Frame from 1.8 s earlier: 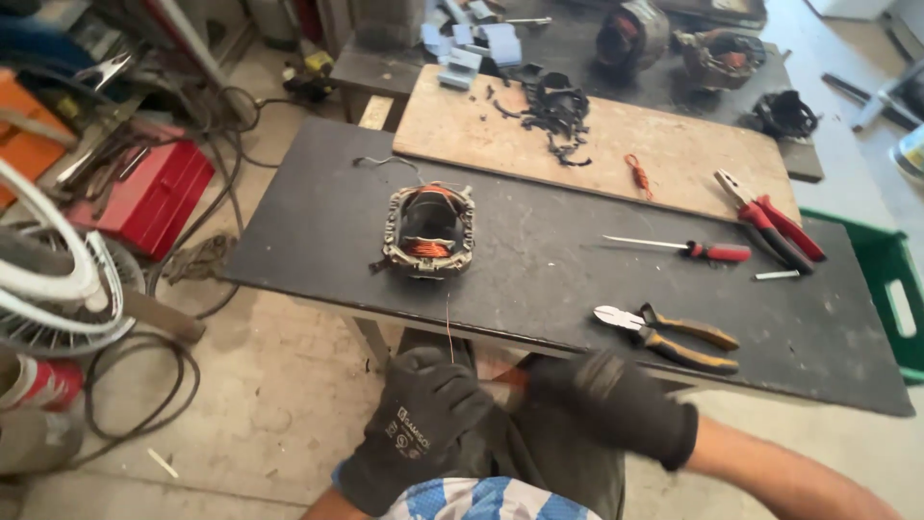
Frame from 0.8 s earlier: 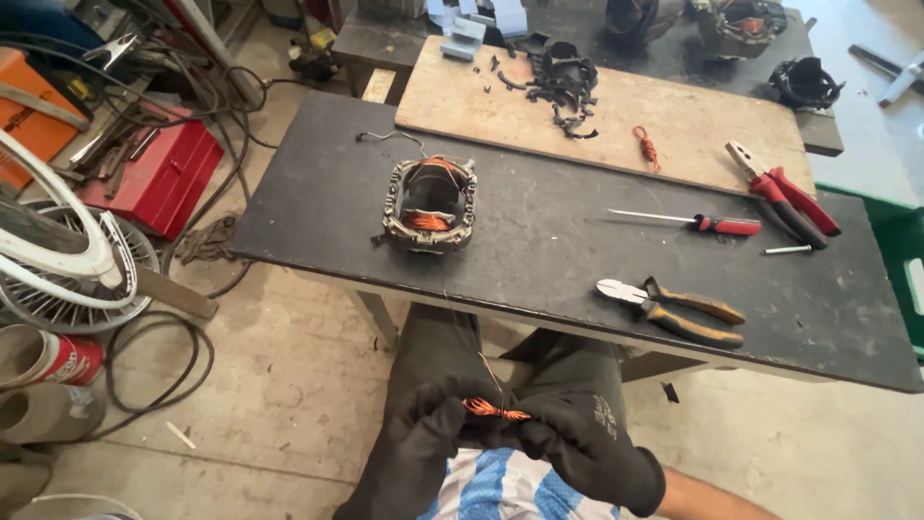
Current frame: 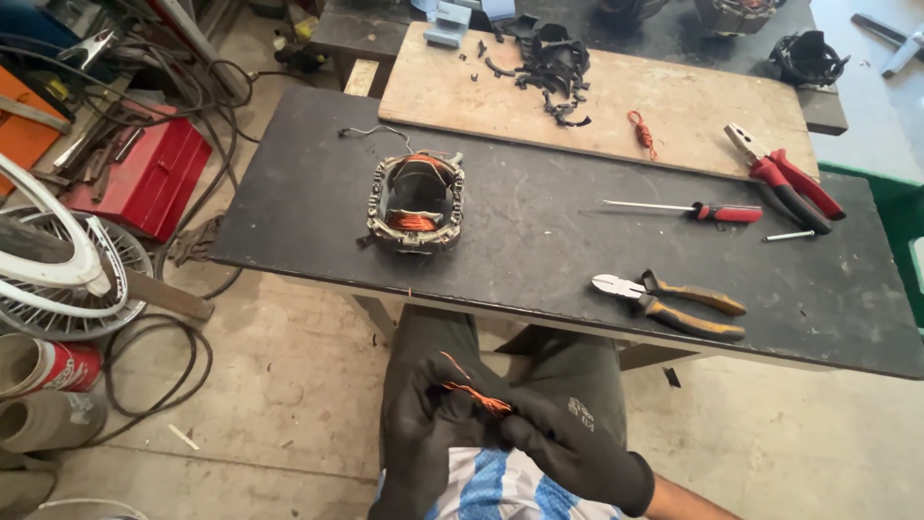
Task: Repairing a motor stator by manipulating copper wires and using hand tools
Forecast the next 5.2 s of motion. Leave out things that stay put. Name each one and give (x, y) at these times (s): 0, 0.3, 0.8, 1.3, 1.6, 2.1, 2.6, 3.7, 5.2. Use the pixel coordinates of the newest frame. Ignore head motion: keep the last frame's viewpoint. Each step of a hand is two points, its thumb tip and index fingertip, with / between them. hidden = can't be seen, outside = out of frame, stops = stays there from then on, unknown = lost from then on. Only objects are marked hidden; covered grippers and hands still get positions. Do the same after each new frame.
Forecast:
copper wire bundle with trailing strand: (479, 397) (485, 404) (472, 455) (477, 414) (466, 447) (463, 458) (481, 444) (455, 417) (442, 383)
left hand: (473, 390)/(465, 385) (469, 402)/(467, 406) (440, 463)/(437, 445) (445, 449)/(446, 423) (443, 444)/(451, 433) (454, 471)/(459, 441) (427, 469)/(462, 440) (408, 436)/(438, 417) (408, 395)/(439, 371)
right hand: (510, 425)/(473, 395) (524, 424)/(505, 450) (497, 450)/(505, 467) (515, 420)/(487, 402) (492, 452)/(471, 470) (505, 458)/(475, 448) (504, 437)/(481, 444) (472, 412)/(451, 421) (484, 390)/(447, 363)

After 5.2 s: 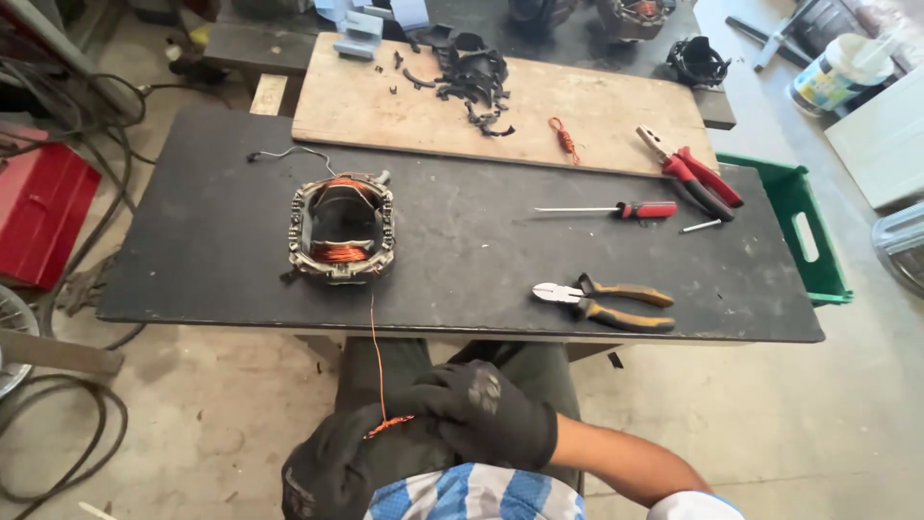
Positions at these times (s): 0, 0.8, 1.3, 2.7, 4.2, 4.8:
motor stator with copper windings: (342, 228) (342, 228) (342, 228) (348, 218) (447, 246) (454, 252)
copper wire bundle with trailing strand: (388, 425) (412, 395) (415, 385) (401, 363) (477, 285) (557, 415)
left hand: (353, 442)/(383, 411) (380, 429)/(393, 399) (375, 415)/(379, 390) (357, 285)/(376, 222) (494, 246)/(446, 185) (493, 246)/(462, 211)
right hand: (433, 425)/(390, 403) (420, 389)/(413, 373) (429, 384)/(415, 374) (430, 358)/(398, 315) (476, 291)/(477, 262) (548, 418)/(535, 391)

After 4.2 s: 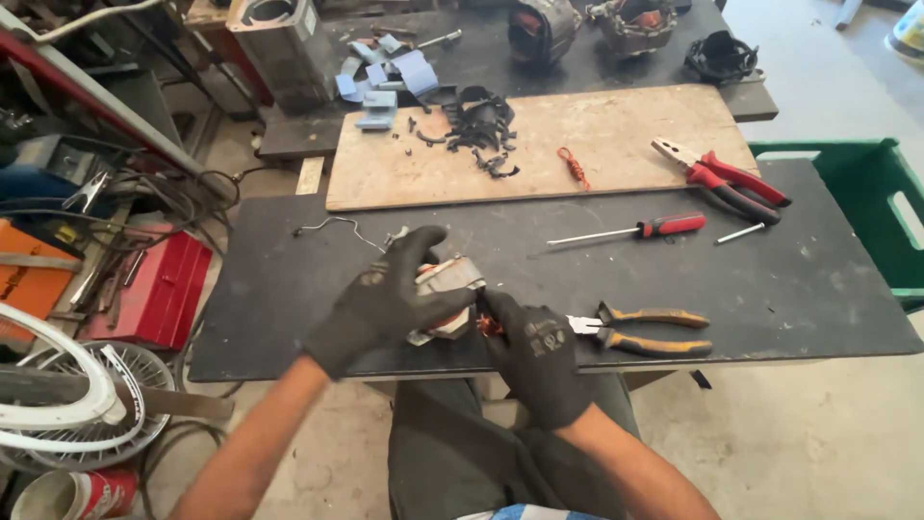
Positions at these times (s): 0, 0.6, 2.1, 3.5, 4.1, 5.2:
copper wire bundle with trailing strand: (489, 325) (581, 452) (578, 412) (560, 437) (535, 468) (512, 414)
left hand: (478, 294)/(442, 238) (483, 292)/(458, 260) (468, 288)/(441, 261) (532, 479)/(553, 458) (526, 438)/(523, 433) (498, 368)/(509, 352)
right hand: (489, 331)/(488, 302) (574, 456)/(556, 428) (564, 415)/(569, 436) (611, 458)/(586, 449) (572, 466)/(547, 455) (534, 438)/(510, 419)

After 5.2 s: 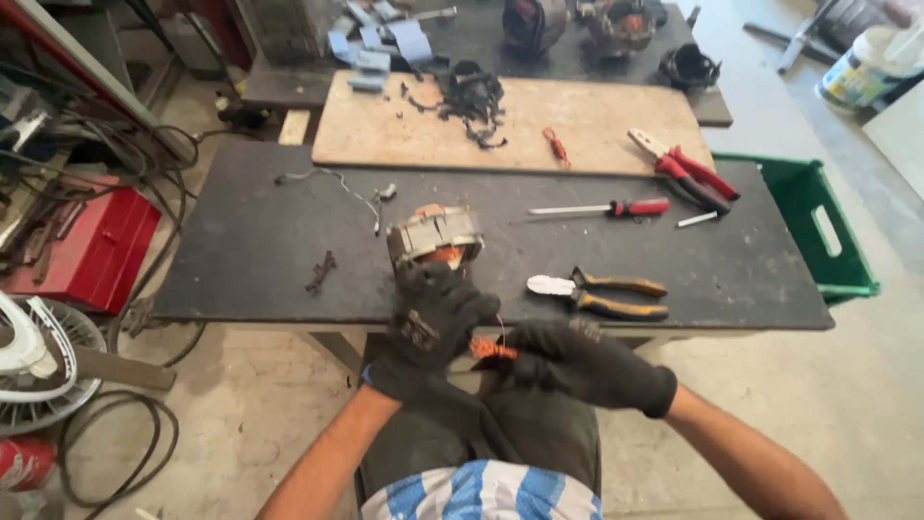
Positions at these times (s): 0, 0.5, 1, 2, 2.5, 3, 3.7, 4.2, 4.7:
motor stator with copper windings: (436, 243) (436, 243) (436, 243) (436, 243) (436, 261) (443, 257) (447, 210) (446, 203) (437, 203)
copper wire bundle with trailing strand: (492, 348) (498, 336) (516, 300) (497, 389) (551, 382) (532, 317) (502, 357) (503, 259) (562, 251)
left hand: (475, 318)/(487, 303) (472, 322)/(500, 285) (489, 304)/(480, 256) (403, 305)/(391, 287) (424, 301)/(412, 297) (423, 272)/(404, 230) (430, 203)/(412, 159) (417, 191)/(411, 156) (408, 207)/(398, 183)
right hand: (512, 369)/(491, 354) (491, 379)/(475, 328) (500, 302)/(497, 309) (488, 390)/(469, 377) (534, 386)/(532, 402) (498, 297)/(479, 312) (481, 332)/(459, 327) (475, 248)/(471, 308) (523, 240)/(501, 279)

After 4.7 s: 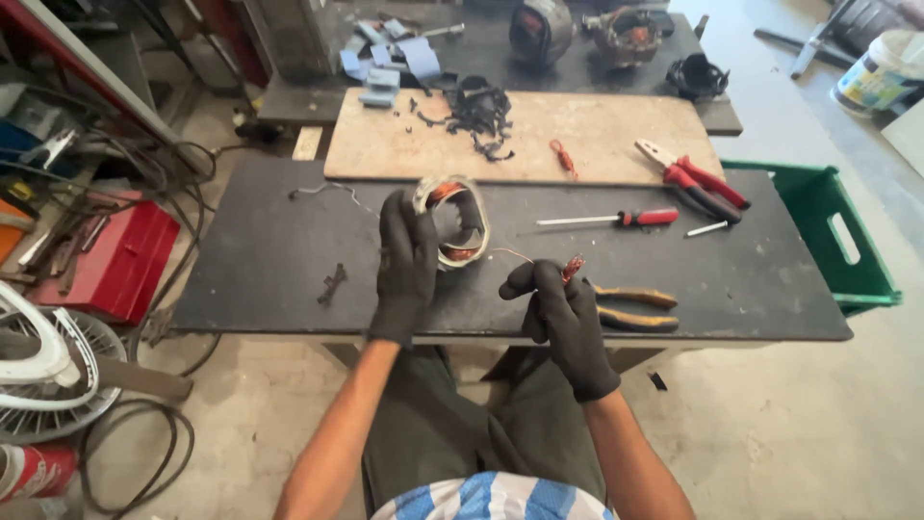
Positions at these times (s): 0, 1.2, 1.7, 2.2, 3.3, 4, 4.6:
motor stator with copper windings: (449, 221) (439, 221) (510, 226) (530, 238) (462, 222) (466, 225) (470, 225)
copper wire bundle with trailing strand: (572, 269) (557, 180) (640, 247) (617, 345) (566, 345) (561, 348) (516, 297)
left hand: (421, 224)/(411, 201) (422, 209)/(407, 200) (514, 228)/(527, 174) (550, 213)/(541, 182) (459, 229)/(430, 180) (478, 229)/(465, 187) (486, 200)/(468, 183)
right hand: (533, 258)/(511, 296) (516, 166)/(512, 232) (595, 231)/(563, 260) (596, 326)/(581, 359) (547, 334)/(539, 298) (540, 340)/(517, 332) (512, 290)/(494, 282)

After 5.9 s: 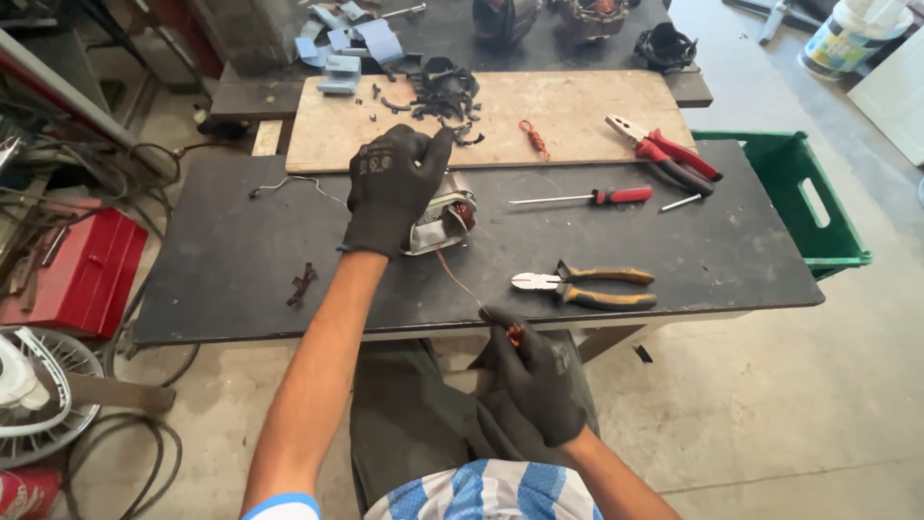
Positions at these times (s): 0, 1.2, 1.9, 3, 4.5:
copper wire bundle with trailing strand: (514, 334) (507, 331) (488, 292) (578, 479) (525, 437)
left hand: (453, 138)/(431, 179) (459, 157)/(435, 197) (430, 167)/(429, 168) (438, 141)/(420, 170) (448, 260)/(447, 240)
right hand: (502, 334)/(488, 313) (470, 320)/(455, 338) (461, 281)/(449, 278) (550, 465)/(540, 480) (500, 430)/(486, 430)

